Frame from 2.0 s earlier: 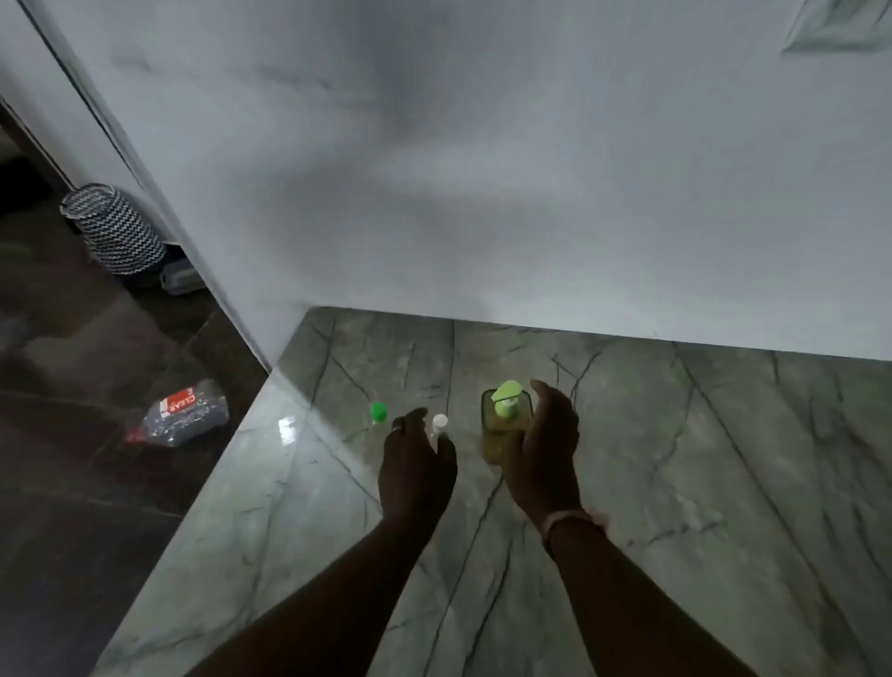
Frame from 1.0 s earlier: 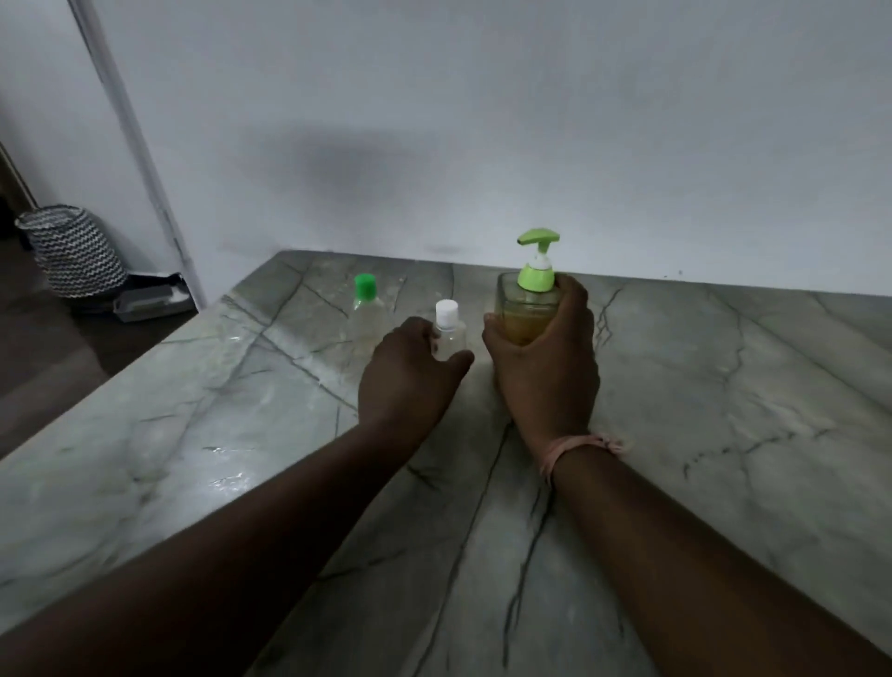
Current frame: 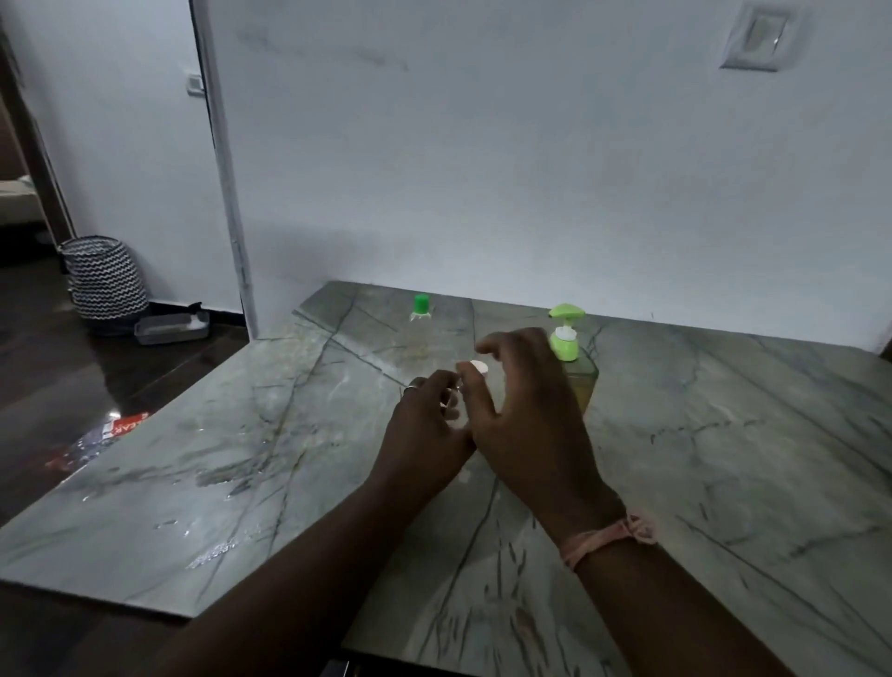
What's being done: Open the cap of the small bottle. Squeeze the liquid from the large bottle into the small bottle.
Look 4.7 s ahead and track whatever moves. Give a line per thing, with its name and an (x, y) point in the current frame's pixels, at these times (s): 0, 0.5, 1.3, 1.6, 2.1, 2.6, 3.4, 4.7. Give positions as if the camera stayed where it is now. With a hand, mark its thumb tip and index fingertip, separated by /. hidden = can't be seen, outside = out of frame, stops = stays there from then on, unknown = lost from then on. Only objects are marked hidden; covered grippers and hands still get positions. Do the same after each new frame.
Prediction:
small clear plastic bottle: (459, 403) (443, 400) (436, 389) (436, 391) (416, 386) (390, 370) (532, 345) (515, 343)
small white bottle cap: (478, 367) (452, 380) (448, 361) (448, 365) (457, 331) hidden hidden hidden
left hand: (488, 413)/(480, 381) (478, 407)/(465, 382) (457, 408)/(444, 380) (453, 407)/(443, 383) (436, 402)/(430, 381) (415, 383)/(398, 362) (553, 366)/(544, 316) (511, 344)/(519, 327)
right hand: (466, 366)/(487, 340) (447, 355)/(454, 367) (449, 377)/(432, 352) (447, 362)/(443, 367) (450, 334)/(438, 319) (431, 408)/(435, 394) (547, 266)/(542, 319) (538, 295)/(538, 319)

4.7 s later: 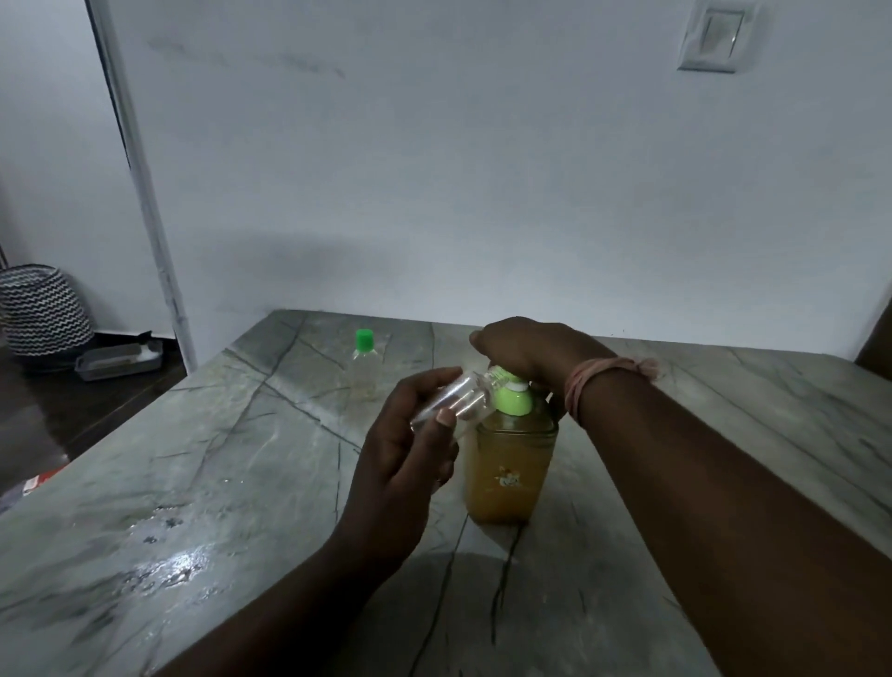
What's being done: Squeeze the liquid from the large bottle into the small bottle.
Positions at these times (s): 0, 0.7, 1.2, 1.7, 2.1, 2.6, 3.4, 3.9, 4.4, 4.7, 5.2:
left hand: (450, 408)/(462, 381) (448, 413)/(468, 380) (444, 412)/(470, 379) (423, 408)/(470, 384) (417, 409)/(472, 387) (437, 413)/(482, 397) (432, 411)/(480, 410) (428, 406)/(475, 404) (432, 410)/(479, 402) stops
right hand: (488, 333)/(492, 360) (470, 321)/(486, 342) (490, 334)/(489, 355) (487, 332)/(491, 353) (485, 330)/(490, 352) (471, 309)/(489, 325) (491, 334)/(493, 357) (502, 349)/(494, 369) (473, 321)/(486, 342) (484, 296)/(488, 341) (494, 310)/(484, 320)

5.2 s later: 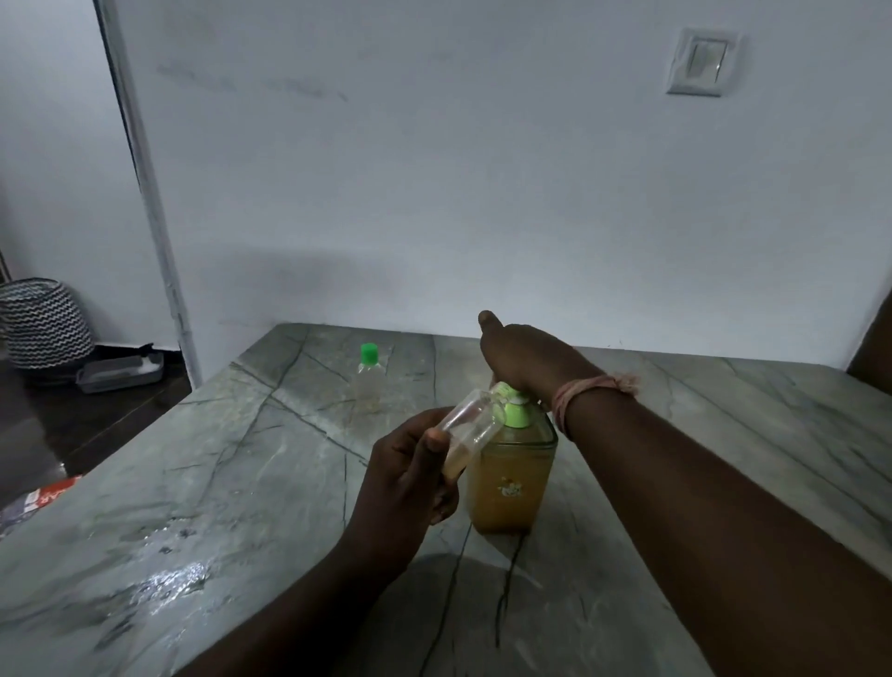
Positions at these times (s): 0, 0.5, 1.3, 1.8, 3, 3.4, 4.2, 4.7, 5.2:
left hand: (445, 423)/(479, 411) (453, 432)/(482, 411) (466, 432)/(494, 408) (454, 420)/(493, 420) (457, 421)/(489, 425) (454, 420)/(489, 429) (451, 421)/(487, 430) (446, 415)/(490, 428) (438, 415)/(485, 420)
right hand: (495, 325)/(485, 334) (484, 332)/(492, 355) (492, 331)/(493, 357) (475, 320)/(492, 339) (471, 322)/(488, 349) (469, 319)/(491, 347) (471, 315)/(491, 341) (480, 311)/(477, 352) (489, 324)/(481, 342)

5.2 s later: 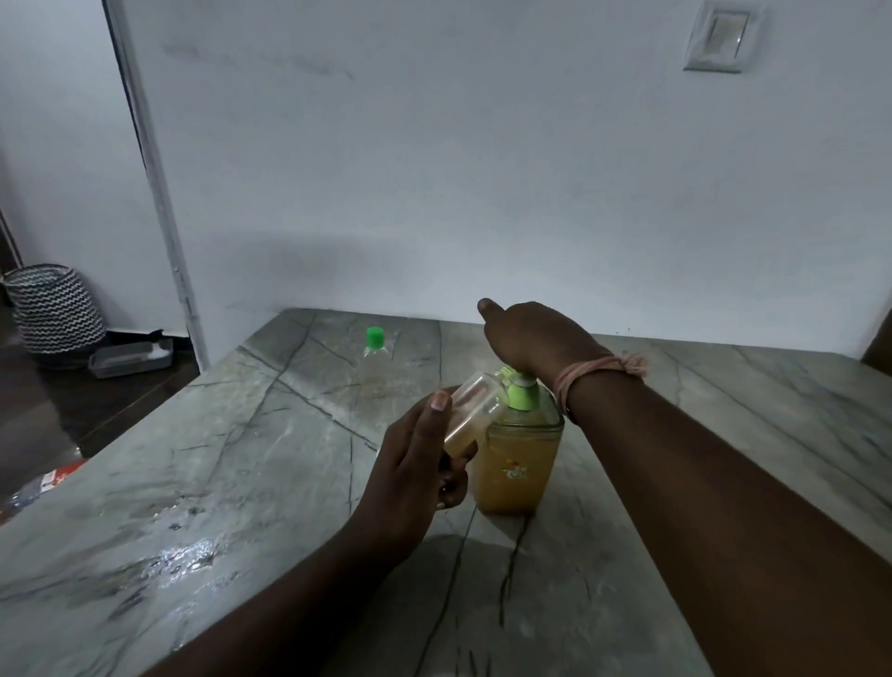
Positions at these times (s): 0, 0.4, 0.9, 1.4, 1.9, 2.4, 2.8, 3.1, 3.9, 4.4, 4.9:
left hand: (444, 397)/(491, 402) (448, 400)/(489, 413) (453, 397)/(490, 405) (451, 398)/(490, 419) stops
right hand: (496, 307)/(487, 326) (493, 307)/(489, 332) (486, 306)/(500, 333) (478, 303)/(502, 341) (482, 301)/(502, 340) (489, 326)/(497, 345) (479, 306)/(500, 336) (479, 299)/(505, 341) (481, 297)/(508, 320) (490, 306)/(506, 326) (483, 306)/(503, 326)

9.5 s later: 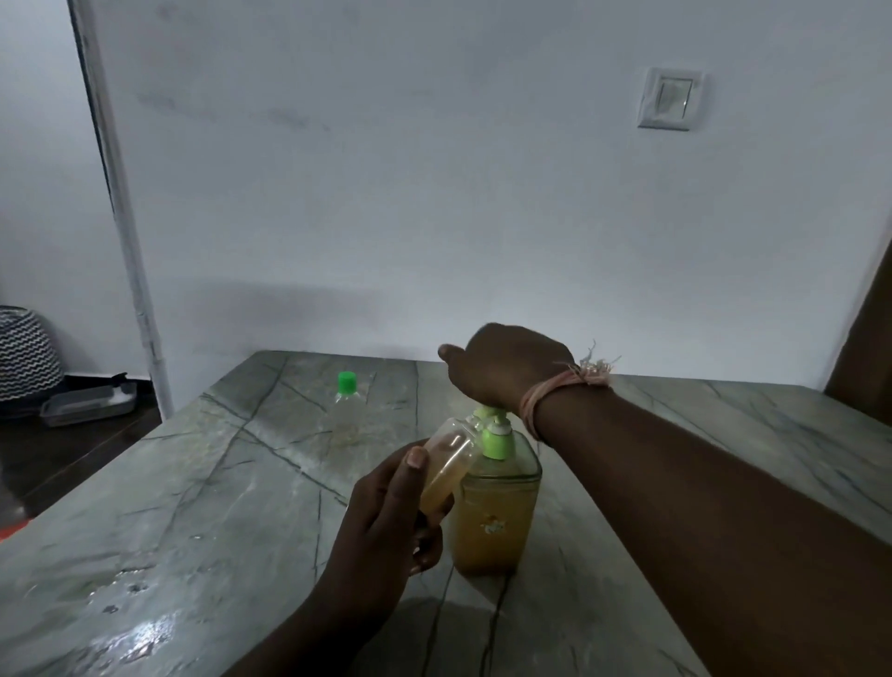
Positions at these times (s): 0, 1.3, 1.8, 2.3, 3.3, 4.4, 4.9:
right hand: (452, 340)/(478, 360) (454, 340)/(477, 365) (458, 351)/(477, 380) (453, 354)/(476, 384) (455, 353)/(475, 380) (454, 359)/(479, 381) (459, 353)/(484, 377)

